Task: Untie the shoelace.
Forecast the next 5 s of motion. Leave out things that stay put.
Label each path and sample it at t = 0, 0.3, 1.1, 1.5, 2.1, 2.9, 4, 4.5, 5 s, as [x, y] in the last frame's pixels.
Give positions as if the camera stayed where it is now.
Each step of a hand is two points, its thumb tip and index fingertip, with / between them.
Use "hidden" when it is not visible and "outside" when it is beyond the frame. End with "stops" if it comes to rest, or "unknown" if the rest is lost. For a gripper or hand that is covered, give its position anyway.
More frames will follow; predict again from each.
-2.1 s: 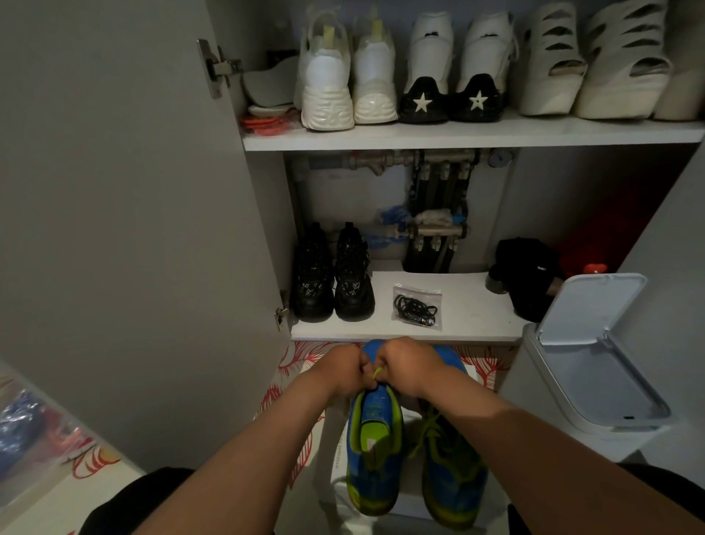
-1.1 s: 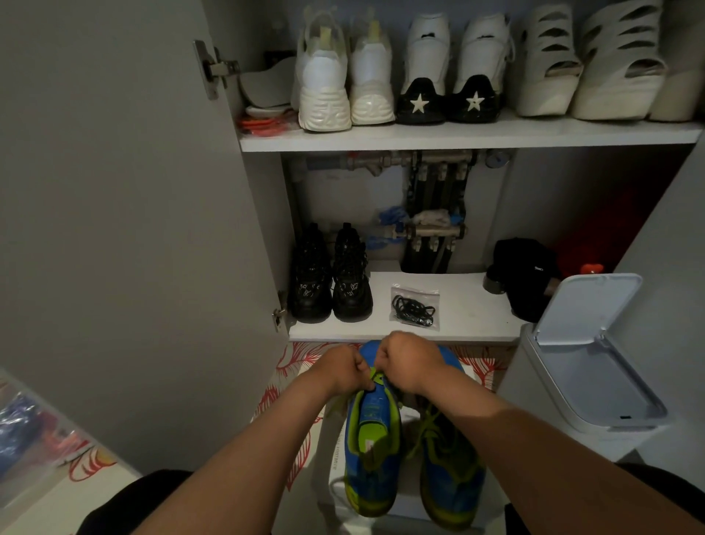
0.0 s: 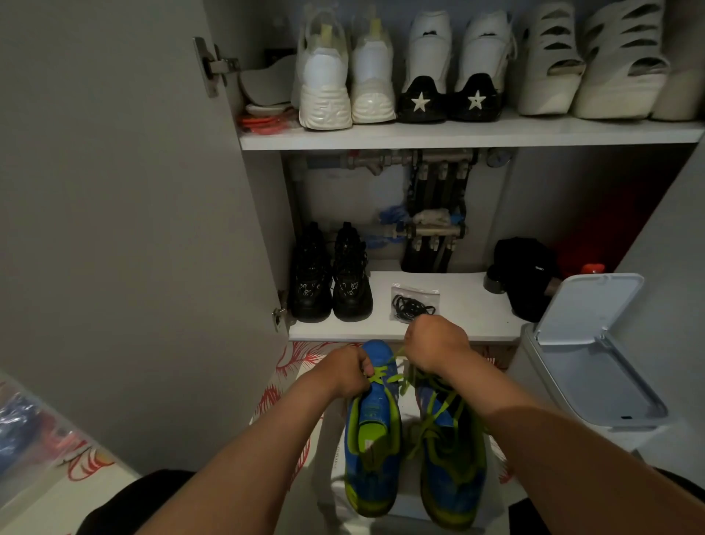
neon green shoelace: [388, 373] [389, 374] [379, 372] [378, 374] [372, 369] [371, 359] [366, 361] [362, 361] [364, 371]
left hand: [363, 385]/[371, 374] [365, 381]/[381, 373] [364, 369]/[364, 363] [365, 371]/[372, 369] [354, 365]/[357, 360] [370, 353]/[371, 354] [361, 339]/[364, 345] [333, 313]/[342, 306] [361, 343]/[363, 352]
right hand: [416, 343]/[414, 341] [402, 366]/[386, 344] [384, 382]/[387, 368] [384, 382]/[385, 368] [387, 382]/[379, 367] [370, 343]/[371, 351] [372, 377]/[378, 375] [381, 375]/[382, 381] [372, 361]/[375, 371]

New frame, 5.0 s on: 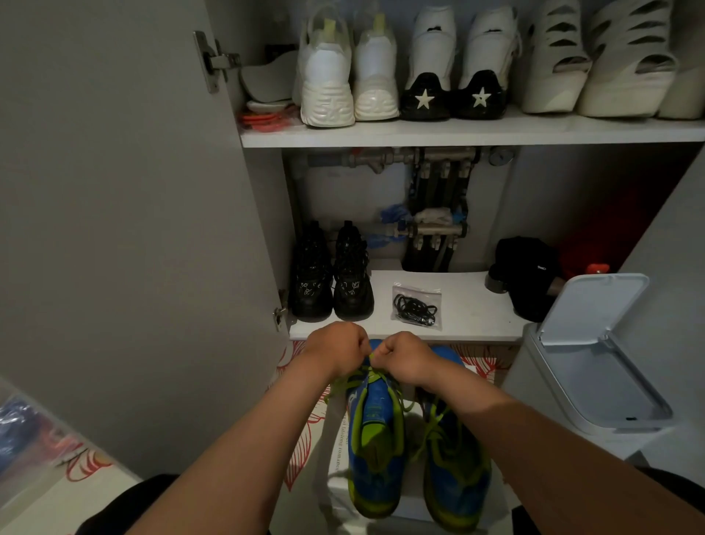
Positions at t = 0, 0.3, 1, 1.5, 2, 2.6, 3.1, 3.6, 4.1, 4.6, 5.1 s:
neon green shoelace: [367, 372] [365, 355] [365, 378] [357, 373] [358, 375] [383, 365] [377, 370] [385, 358] [389, 359] [382, 370] [389, 359]
left hand: [364, 343]/[365, 352] [337, 297]/[345, 309] [369, 360]/[383, 353] [329, 316]/[336, 312] [338, 356]/[346, 346] [369, 386]/[373, 375] [368, 374]/[369, 378] [374, 369]/[365, 382] [373, 371]/[363, 385] [375, 370]/[368, 382] [376, 369]/[369, 379]
right hand: [374, 361]/[377, 371] [376, 372]/[386, 381] [378, 373]/[380, 381] [391, 379]/[380, 375] [383, 375]/[372, 368] [403, 356]/[402, 345] [387, 370]/[386, 373] [396, 360]/[379, 336] [408, 337]/[392, 337] [388, 362]/[383, 364] [405, 350]/[383, 328]

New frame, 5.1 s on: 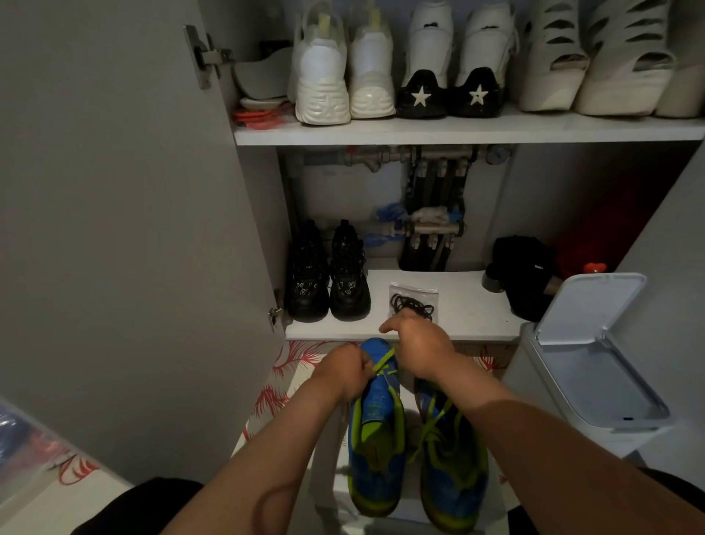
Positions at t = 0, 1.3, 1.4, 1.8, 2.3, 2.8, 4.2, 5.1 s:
blue and green sneaker: [377, 430] [376, 430] [376, 430] [376, 425] [375, 430] [375, 431] [377, 451] [376, 451]
neon green shoelace: [386, 360] [380, 327] [380, 328] [387, 349] [387, 367] [384, 370] [360, 382] [349, 378]
left hand: [373, 369]/[365, 380] [379, 323]/[378, 330] [371, 328]/[378, 325] [366, 375]/[375, 368] [365, 375]/[368, 358] [373, 369]/[376, 368] [362, 361]/[373, 343] [337, 329]/[346, 331]
right hand: [402, 350]/[380, 328] [372, 360]/[378, 370] [372, 358]/[382, 369] [386, 337]/[383, 348] [410, 346]/[415, 339] [393, 372]/[389, 359] [375, 380]/[379, 381] [365, 374]/[371, 378]

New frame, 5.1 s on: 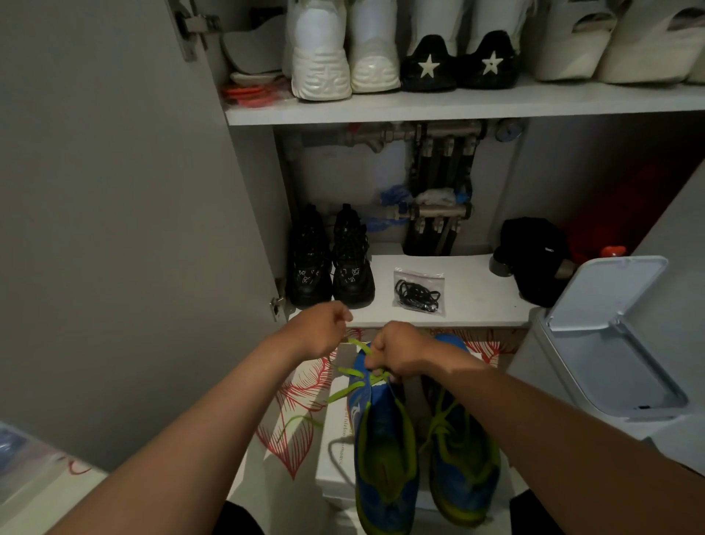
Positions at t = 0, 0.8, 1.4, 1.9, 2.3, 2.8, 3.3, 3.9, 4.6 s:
blue and green sneaker: [384, 443] [385, 446] [375, 447] [372, 441] [378, 433] [381, 437] [376, 438] [380, 427] [382, 429]
neon green shoelace: [355, 370] [363, 345] [353, 372] [335, 382] [339, 371] [358, 345] [349, 364] [341, 376] [368, 368]
left hand: [342, 320]/[350, 321] [341, 303]/[348, 316] [364, 327]/[368, 331] [334, 335]/[338, 344] [311, 323]/[302, 340] [315, 303]/[324, 309] [357, 350]/[357, 345] [297, 361]/[294, 353] [374, 390]/[356, 381]
right hand: [371, 366]/[378, 370] [375, 369]/[383, 376] [362, 342]/[366, 351] [360, 395]/[360, 384] [389, 385]/[371, 360] [386, 357]/[386, 364] [359, 349]/[365, 361] [390, 383]/[367, 352] [381, 363]/[377, 355]

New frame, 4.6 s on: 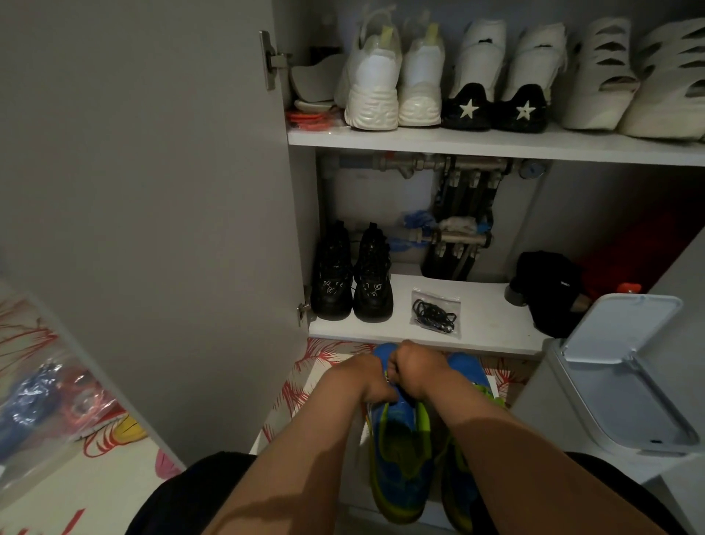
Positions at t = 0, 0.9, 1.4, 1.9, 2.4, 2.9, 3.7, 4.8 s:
neon green shoelace: [388, 377] [400, 371] [399, 378] [411, 359] [406, 347] [410, 341] [409, 347] [414, 319]
left hand: [395, 398]/[377, 388] [391, 401]/[387, 386] [389, 401]/[399, 370] [402, 367]/[402, 371] [396, 367]/[394, 368] [411, 329]/[409, 340] [379, 384]/[384, 367] [414, 287]/[420, 290]
right hand: [401, 374]/[397, 366] [424, 359]/[417, 350] [406, 374]/[403, 372] [427, 339]/[420, 345] [421, 338]/[416, 343] [399, 369]/[403, 359] [411, 318]/[406, 330] [406, 348]/[410, 363]

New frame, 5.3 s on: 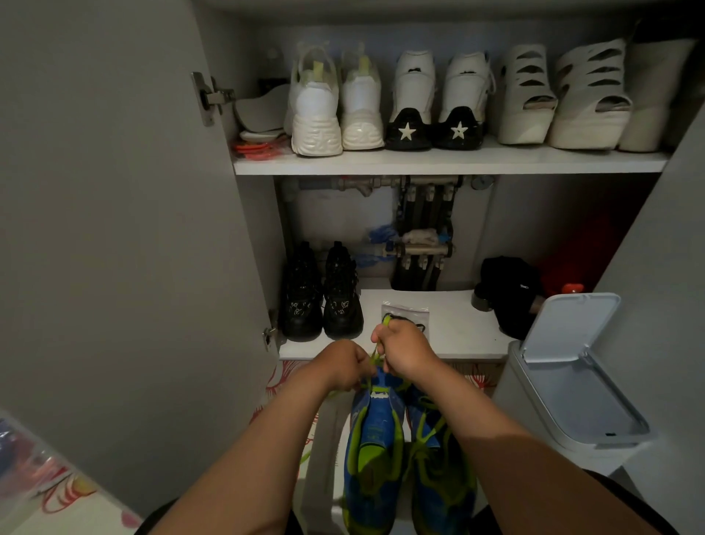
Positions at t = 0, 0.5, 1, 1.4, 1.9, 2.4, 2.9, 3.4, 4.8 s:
neon green shoelace: [377, 355] [392, 372] [374, 377] [379, 367] [378, 390] [371, 385] [359, 381] [367, 379] [363, 358]
left hand: [374, 370]/[367, 381] [363, 409]/[370, 383] [362, 399]/[369, 385] [362, 395]/[366, 385] [367, 381]/[368, 369] [353, 388]/[360, 384] [357, 389]/[363, 381] [358, 381]/[358, 379] [367, 355]/[372, 347]
right hand: [381, 332]/[374, 345] [406, 347]/[407, 352] [393, 380]/[374, 366] [388, 390]/[392, 389] [380, 395]/[388, 389] [381, 393]/[371, 380] [367, 375]/[360, 383] [383, 383]/[376, 387] [363, 354]/[367, 366]

